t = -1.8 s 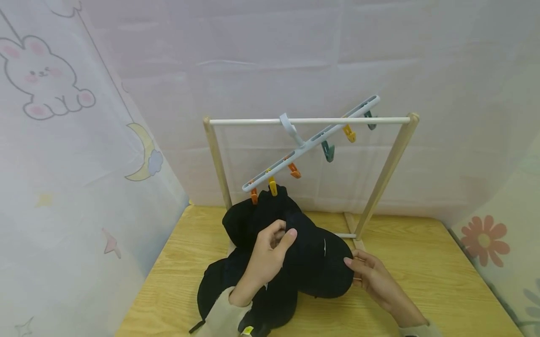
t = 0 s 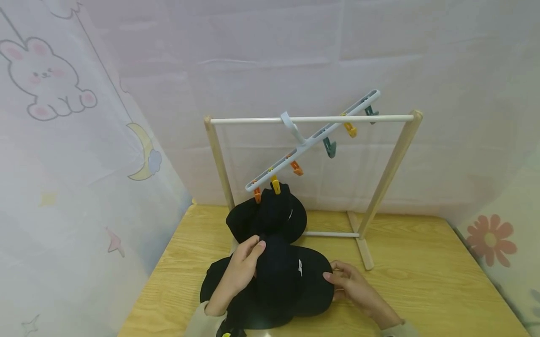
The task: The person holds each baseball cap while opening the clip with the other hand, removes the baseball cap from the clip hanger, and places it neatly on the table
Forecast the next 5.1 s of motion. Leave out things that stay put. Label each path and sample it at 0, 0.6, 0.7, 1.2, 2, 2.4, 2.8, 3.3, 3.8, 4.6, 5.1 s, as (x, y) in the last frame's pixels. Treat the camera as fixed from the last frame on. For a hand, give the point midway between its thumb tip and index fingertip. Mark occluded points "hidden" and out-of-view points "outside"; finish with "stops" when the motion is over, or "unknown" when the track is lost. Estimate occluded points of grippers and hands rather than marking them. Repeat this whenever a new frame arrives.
black baseball cap with white logo: (289, 279) (274, 281) (273, 281) (270, 282) (267, 285) stops
left hand: (268, 251) (255, 254) (255, 255) (251, 257) (249, 258) (250, 262) (252, 263) (252, 263) (251, 259) (251, 241) (253, 234)
right hand: (330, 278) (317, 283) (316, 283) (314, 284) (311, 285) (312, 285) (311, 286) (314, 289) (316, 281) (320, 260) (316, 241)

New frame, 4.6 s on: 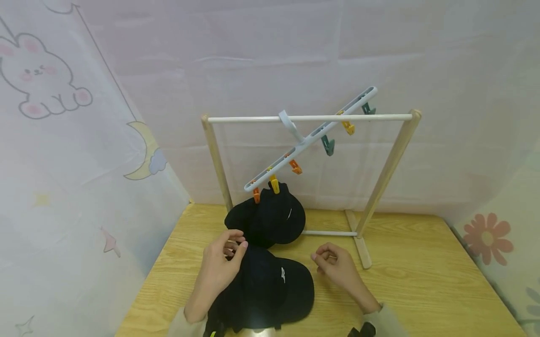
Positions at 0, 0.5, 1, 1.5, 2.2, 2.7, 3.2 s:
left hand: (251, 241) (253, 234) (257, 225) (261, 220) (263, 215) stops
right hand: (319, 258) (316, 239) (312, 221) (309, 214) (304, 198) (298, 190) (288, 183)

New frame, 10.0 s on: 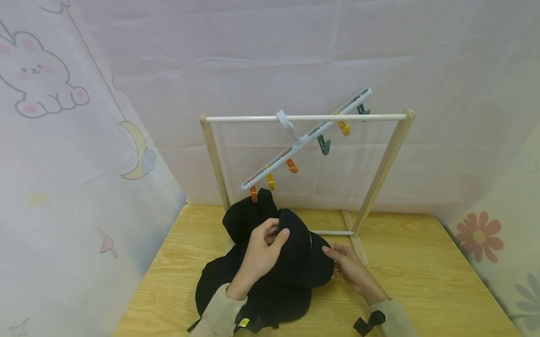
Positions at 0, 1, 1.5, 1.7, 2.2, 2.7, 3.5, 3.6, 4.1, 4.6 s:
black baseball cap with thin white lettering: (301, 253) (300, 268) (296, 271) (295, 272) (292, 275) (290, 277) stops
left hand: (294, 229) (286, 248) (284, 253) (282, 256) (278, 259) (276, 264) (274, 270) stops
right hand: (331, 254) (327, 264) (324, 267) (323, 268) (322, 269) (321, 271) (322, 273) stops

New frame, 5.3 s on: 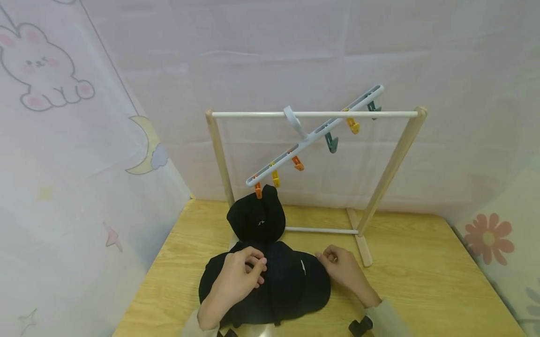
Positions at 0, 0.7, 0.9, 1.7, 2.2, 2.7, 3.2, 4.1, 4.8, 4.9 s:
left hand: (272, 262) (264, 245) (260, 240) (248, 219) (246, 210) (249, 202) (255, 200) (258, 202) stops
right hand: (326, 259) (315, 244) (310, 239) (297, 218) (290, 209) (280, 200) (273, 196) (264, 191) stops

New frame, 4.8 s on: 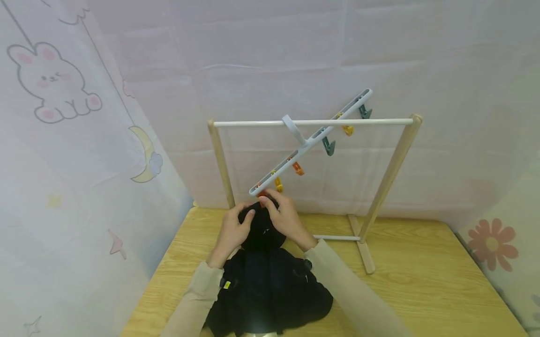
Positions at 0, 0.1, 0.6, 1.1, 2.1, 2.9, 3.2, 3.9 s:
white hanger with colored clips: (311, 142) (311, 143) (312, 142) (311, 142) (311, 143) (310, 144) (314, 149) (320, 155)
right hand: (263, 196) (263, 198) (263, 197) (263, 198) (264, 196) (261, 195) (262, 192) (263, 186)

